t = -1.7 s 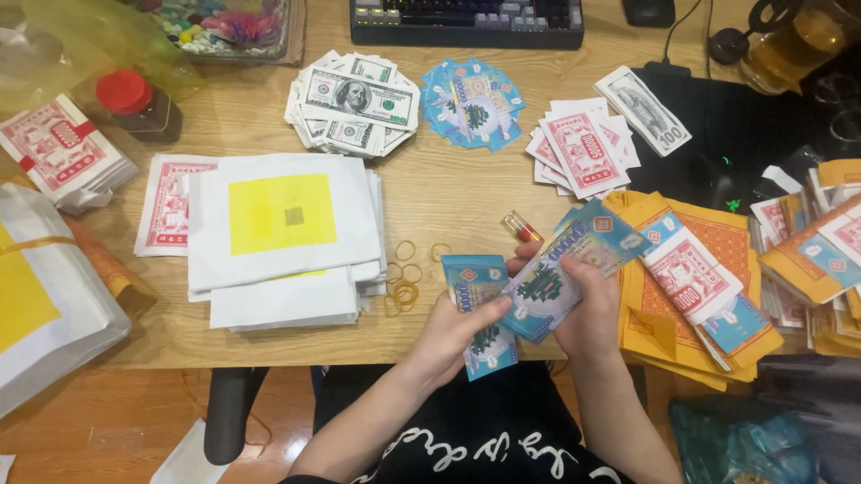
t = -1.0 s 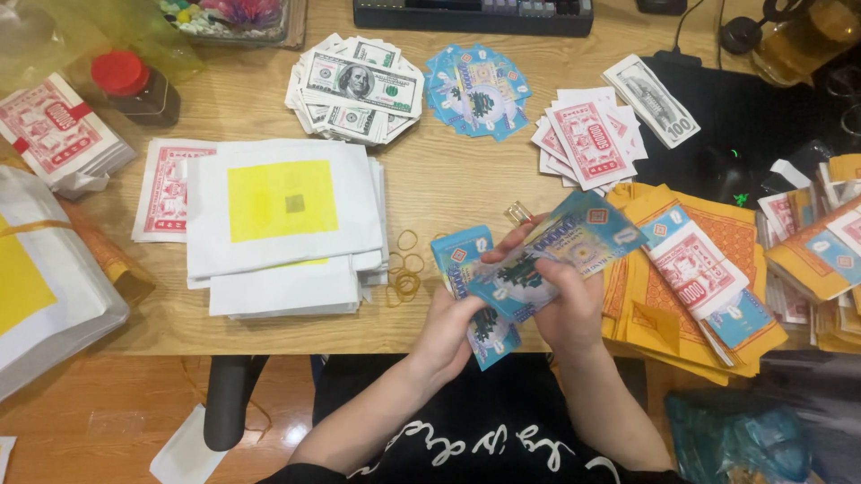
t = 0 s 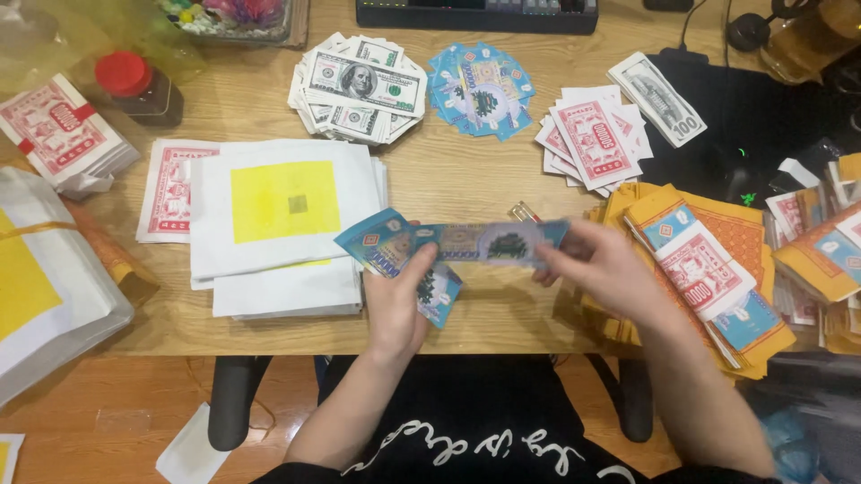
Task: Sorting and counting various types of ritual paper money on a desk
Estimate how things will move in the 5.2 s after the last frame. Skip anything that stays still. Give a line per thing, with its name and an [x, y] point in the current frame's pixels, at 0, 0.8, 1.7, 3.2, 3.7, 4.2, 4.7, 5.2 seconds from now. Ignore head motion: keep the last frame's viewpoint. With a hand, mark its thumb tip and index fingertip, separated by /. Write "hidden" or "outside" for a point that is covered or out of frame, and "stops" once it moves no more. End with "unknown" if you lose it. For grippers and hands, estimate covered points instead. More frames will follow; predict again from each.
stack of blue ritual banknotes: [398, 266] [454, 265] [473, 292] [470, 293] [473, 294] [475, 298] [488, 308] [483, 305]
small batch of blue ritual banknotes: [487, 243] [496, 84] stops
small batch of blue ritual banknotes: hidden hidden [574, 266] [543, 313] [516, 314] [537, 301] [621, 292] [588, 285]
left hand: [438, 244]/[416, 227] [475, 244]/[477, 242] [488, 272]/[499, 272] [498, 281]/[500, 270] [505, 289]/[510, 275] [501, 282]/[516, 270] [511, 290]/[521, 280] [504, 295]/[508, 272]
right hand: [540, 259]/[530, 242] [539, 67]/[559, 59] [582, 266]/[560, 274] [556, 307]/[563, 295] [515, 305]/[509, 281] [528, 294]/[526, 269] [607, 274]/[583, 257] [550, 279]/[532, 261]

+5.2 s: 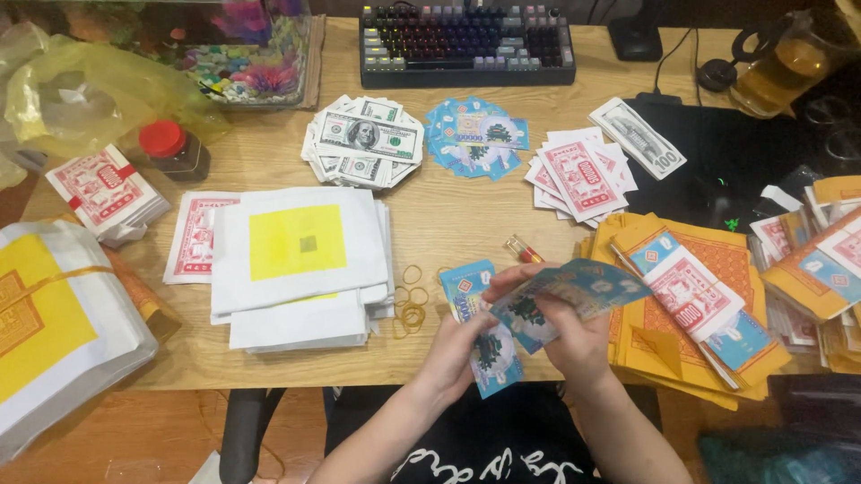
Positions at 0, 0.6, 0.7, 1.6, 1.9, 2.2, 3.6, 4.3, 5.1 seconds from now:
stack of blue ritual banknotes: [482, 329] [469, 320] [472, 323] [473, 322] [449, 310] [436, 298] [455, 309] [465, 318] [475, 326]
small batch of blue ritual banknotes: [565, 298] [535, 290] [529, 291] [528, 285] [501, 269] [487, 167] [476, 146] stops
small batch of blue ritual banknotes: hidden hidden hidden hidden hidden hidden [500, 298] [499, 333] [544, 325]
left hand: [501, 318]/[504, 297] [501, 291]/[507, 271] [502, 279]/[507, 269] [488, 317]/[490, 286] [476, 288]/[466, 269] [446, 271]/[452, 263] [467, 284]/[481, 284] [506, 315]/[502, 300] [498, 317]/[499, 305]
right hand: [535, 297]/[517, 281] [509, 304]/[493, 263] [499, 303]/[488, 260] [499, 285]/[483, 276] [488, 261]/[477, 244] [499, 162]/[503, 150] [489, 290]/[497, 267] [497, 324]/[502, 312] [550, 318]/[555, 306]

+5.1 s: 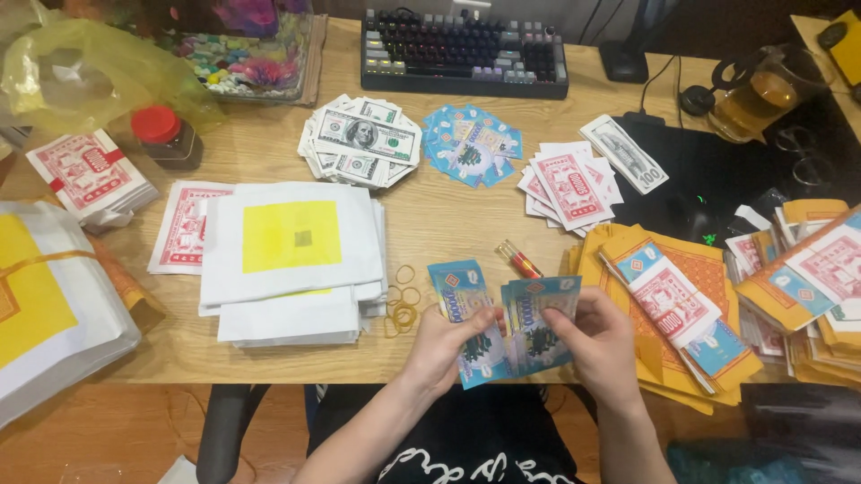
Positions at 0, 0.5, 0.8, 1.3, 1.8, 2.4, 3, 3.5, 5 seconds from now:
stack of blue ritual banknotes: [471, 323] [469, 314] [466, 310] [459, 312] [463, 311] [473, 325] [477, 324] [471, 321] [440, 298]
small batch of blue ritual banknotes: [540, 323] [515, 344] [499, 345] [502, 309] [506, 311] [563, 310] [540, 333] [543, 321] [478, 143]
left hand: [495, 314]/[495, 303] [499, 332]/[501, 302] [504, 330]/[498, 315] [463, 276]/[491, 283] [473, 282]/[486, 293] [493, 298]/[493, 299] [492, 323]/[496, 307] [491, 317]/[496, 306] [462, 285]/[452, 267]
right hand: [546, 316]/[550, 305] [527, 334]/[533, 322] [501, 339]/[503, 323] [505, 305]/[514, 288] [505, 298]/[509, 279] [559, 297]/[539, 275] [523, 333]/[509, 304] [517, 320]/[508, 301] [505, 137]/[524, 128]

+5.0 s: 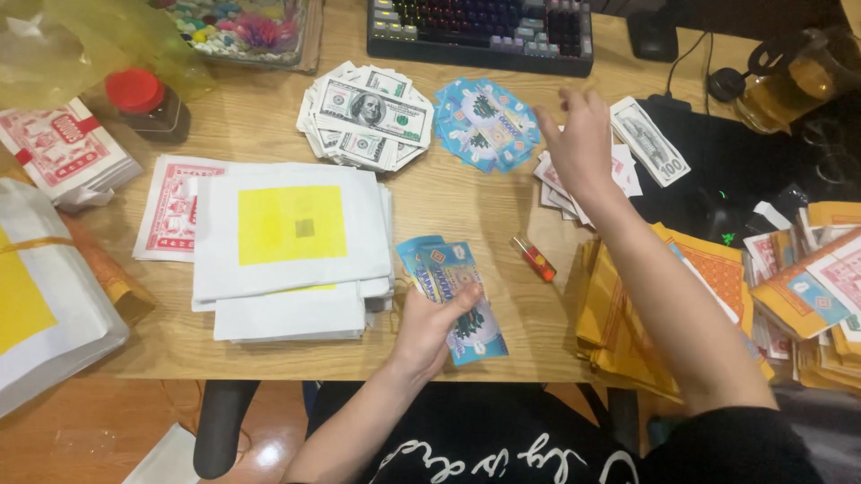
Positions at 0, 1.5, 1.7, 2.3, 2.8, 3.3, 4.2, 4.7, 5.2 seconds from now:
stack of blue ritual banknotes: [453, 298] [483, 325] [489, 320] [470, 314] [475, 310] [472, 314] [459, 298] [467, 306] [475, 317]
small batch of blue ritual banknotes: hidden [547, 350] [552, 358] [550, 327] [582, 314] [556, 321] [553, 311] [535, 321] [623, 324]
left hand: [479, 287]/[466, 265] [535, 343]/[527, 316] [534, 339]/[518, 315] [517, 319]/[497, 287] [504, 302]/[499, 298] [522, 314]/[504, 296] [505, 304]/[490, 286] [502, 291]/[496, 287] [501, 314]/[501, 301]
right hand: [529, 122]/[549, 112] [526, 345]/[535, 322] [534, 330]/[543, 313] [526, 335]/[544, 294] [561, 299]/[567, 283] [535, 313]/[546, 287] [540, 297]/[533, 303] [510, 319]/[520, 292] [597, 317]/[584, 292]

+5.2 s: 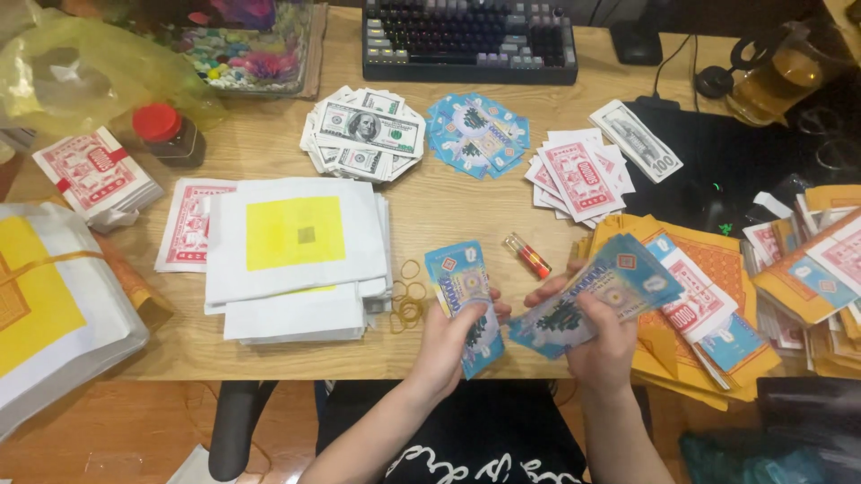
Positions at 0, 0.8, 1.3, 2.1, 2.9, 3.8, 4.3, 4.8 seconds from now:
stack of blue ritual banknotes: [465, 307] [471, 309] [438, 294] [432, 282] [461, 301] [461, 298] [457, 307] [459, 292]
small batch of blue ritual banknotes: [595, 296] [552, 325] [498, 290] [482, 122] [476, 131] stops
small batch of blue ritual banknotes: hidden hidden hidden hidden [498, 309] [523, 302] [544, 318] [533, 319]
left hand: [489, 301]/[491, 291] [494, 308]/[501, 292] [483, 297]/[466, 274] [454, 271]/[459, 268] [476, 280]/[484, 283] [488, 290]/[486, 285] [497, 302]/[484, 292] [487, 292]/[487, 282]
right hand: [578, 298]/[566, 275] [506, 332]/[492, 310] [524, 275]/[516, 246] [512, 114]/[518, 113] [480, 301]/[480, 264] [502, 296]/[509, 283] [522, 324]/[532, 301] [522, 308]/[529, 295]

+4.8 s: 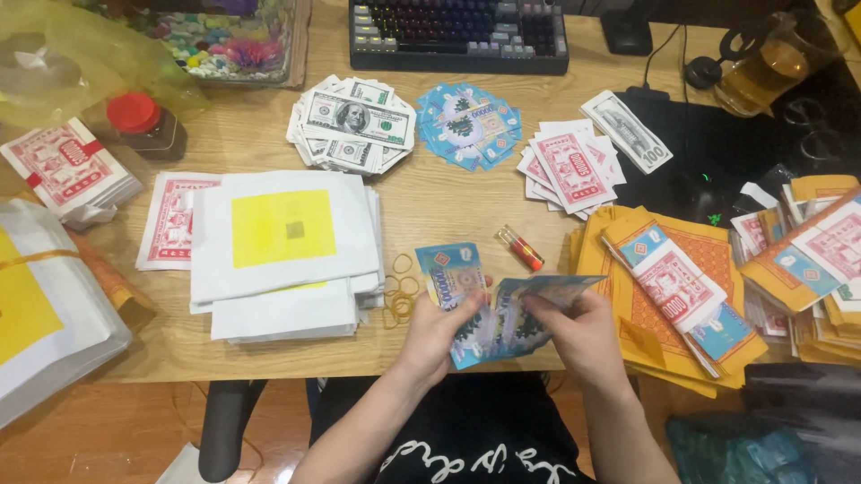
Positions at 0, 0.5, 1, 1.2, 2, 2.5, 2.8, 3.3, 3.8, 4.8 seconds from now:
stack of blue ritual banknotes: [455, 288] [471, 305] [444, 293] [448, 293] [454, 299] [471, 298] [469, 302] [470, 295] [441, 291] [444, 285]
small batch of blue ritual banknotes: [530, 315] [527, 324] [533, 290] [524, 296] [555, 296] [532, 316] [546, 316] [513, 346] [515, 277] [472, 117]
left hand: [484, 288]/[482, 277] [513, 311]/[500, 304] [491, 289]/[478, 274] [494, 290]/[481, 272] [477, 278]/[483, 279] [488, 292]/[494, 292] [490, 294]/[493, 291] [476, 308]/[503, 303] [483, 296]/[468, 269] [466, 272]/[461, 255]
right hand: [519, 304]/[526, 290] [504, 305]/[511, 291] [517, 281]/[521, 271] [508, 286]/[512, 277] [540, 286]/[532, 279] [511, 323]/[495, 298] [527, 315]/[505, 300] [476, 344]/[451, 335] [505, 269]/[487, 248] [489, 119]/[492, 107]

